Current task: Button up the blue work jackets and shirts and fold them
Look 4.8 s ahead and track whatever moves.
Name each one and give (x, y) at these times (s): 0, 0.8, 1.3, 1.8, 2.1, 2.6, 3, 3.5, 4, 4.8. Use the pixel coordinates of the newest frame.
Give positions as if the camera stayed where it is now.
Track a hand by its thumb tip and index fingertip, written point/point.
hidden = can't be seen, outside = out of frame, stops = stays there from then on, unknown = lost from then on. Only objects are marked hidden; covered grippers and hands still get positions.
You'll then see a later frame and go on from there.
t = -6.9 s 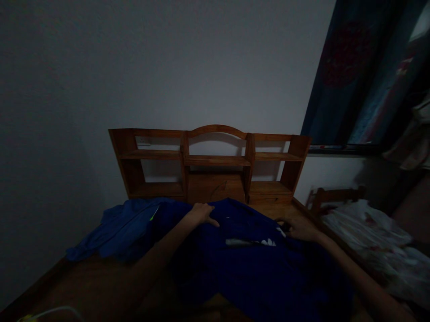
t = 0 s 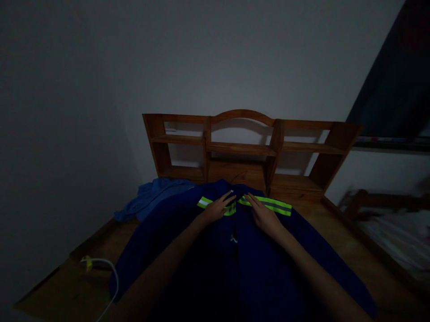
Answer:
dark blue work jacket with reflective stripes: (235, 255) (232, 232) (233, 233) (232, 232) (232, 232) (233, 230) (234, 230) stops
left hand: (229, 211)/(235, 199) (227, 195)/(228, 185) (229, 207)/(230, 200) (227, 205)/(227, 202) (227, 206)/(226, 203) (233, 201)/(233, 201) (234, 202)/(234, 201) (235, 202)/(235, 202) (234, 199)/(234, 204) (235, 202)/(232, 204)
right hand: (255, 213)/(246, 198) (241, 208)/(240, 198) (237, 212)/(237, 197) (240, 206)/(237, 206) (240, 204)/(236, 203) stops

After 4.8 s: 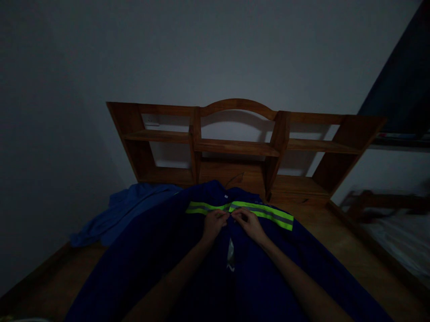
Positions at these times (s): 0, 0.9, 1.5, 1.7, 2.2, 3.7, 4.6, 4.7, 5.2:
dark blue work jacket with reflective stripes: (230, 255) (230, 256) (230, 256) (230, 257) (229, 260) (232, 251) (232, 241) stops
left hand: (230, 214)/(227, 216) (229, 217)/(227, 214) (233, 220)/(230, 214) (233, 219)/(230, 214) (221, 209)/(223, 205) (192, 192)/(190, 181) (233, 242)/(231, 236) (233, 241)/(230, 235) (230, 240)/(230, 236)
right hand: (235, 215)/(232, 215) (235, 216)/(234, 216) (237, 214)/(236, 216) (237, 213)/(236, 216) (257, 200)/(254, 198) (283, 206)/(285, 197) (249, 236)/(239, 240) (249, 237)/(240, 240) (247, 242)/(237, 244)

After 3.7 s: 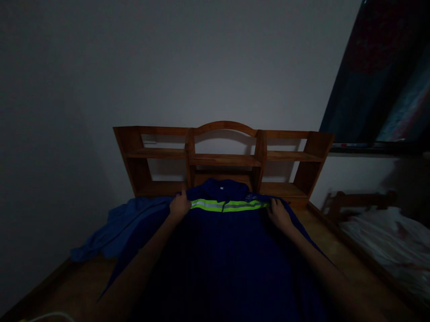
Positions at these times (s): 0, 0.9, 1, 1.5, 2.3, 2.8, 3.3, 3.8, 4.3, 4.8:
dark blue work jacket with reflective stripes: (225, 252) (225, 243) stops
left hand: (188, 201)/(186, 192) (226, 243)/(224, 239) (225, 243)/(223, 238) (222, 242)/(223, 239) (223, 235)/(225, 234) (224, 237)/(227, 236) (226, 235)/(224, 235) stops
right hand: (267, 209)/(268, 201) (239, 237)/(231, 241) (239, 237)/(231, 241) (237, 242)/(229, 244) (232, 234)/(229, 233) (229, 235)/(230, 236) stops

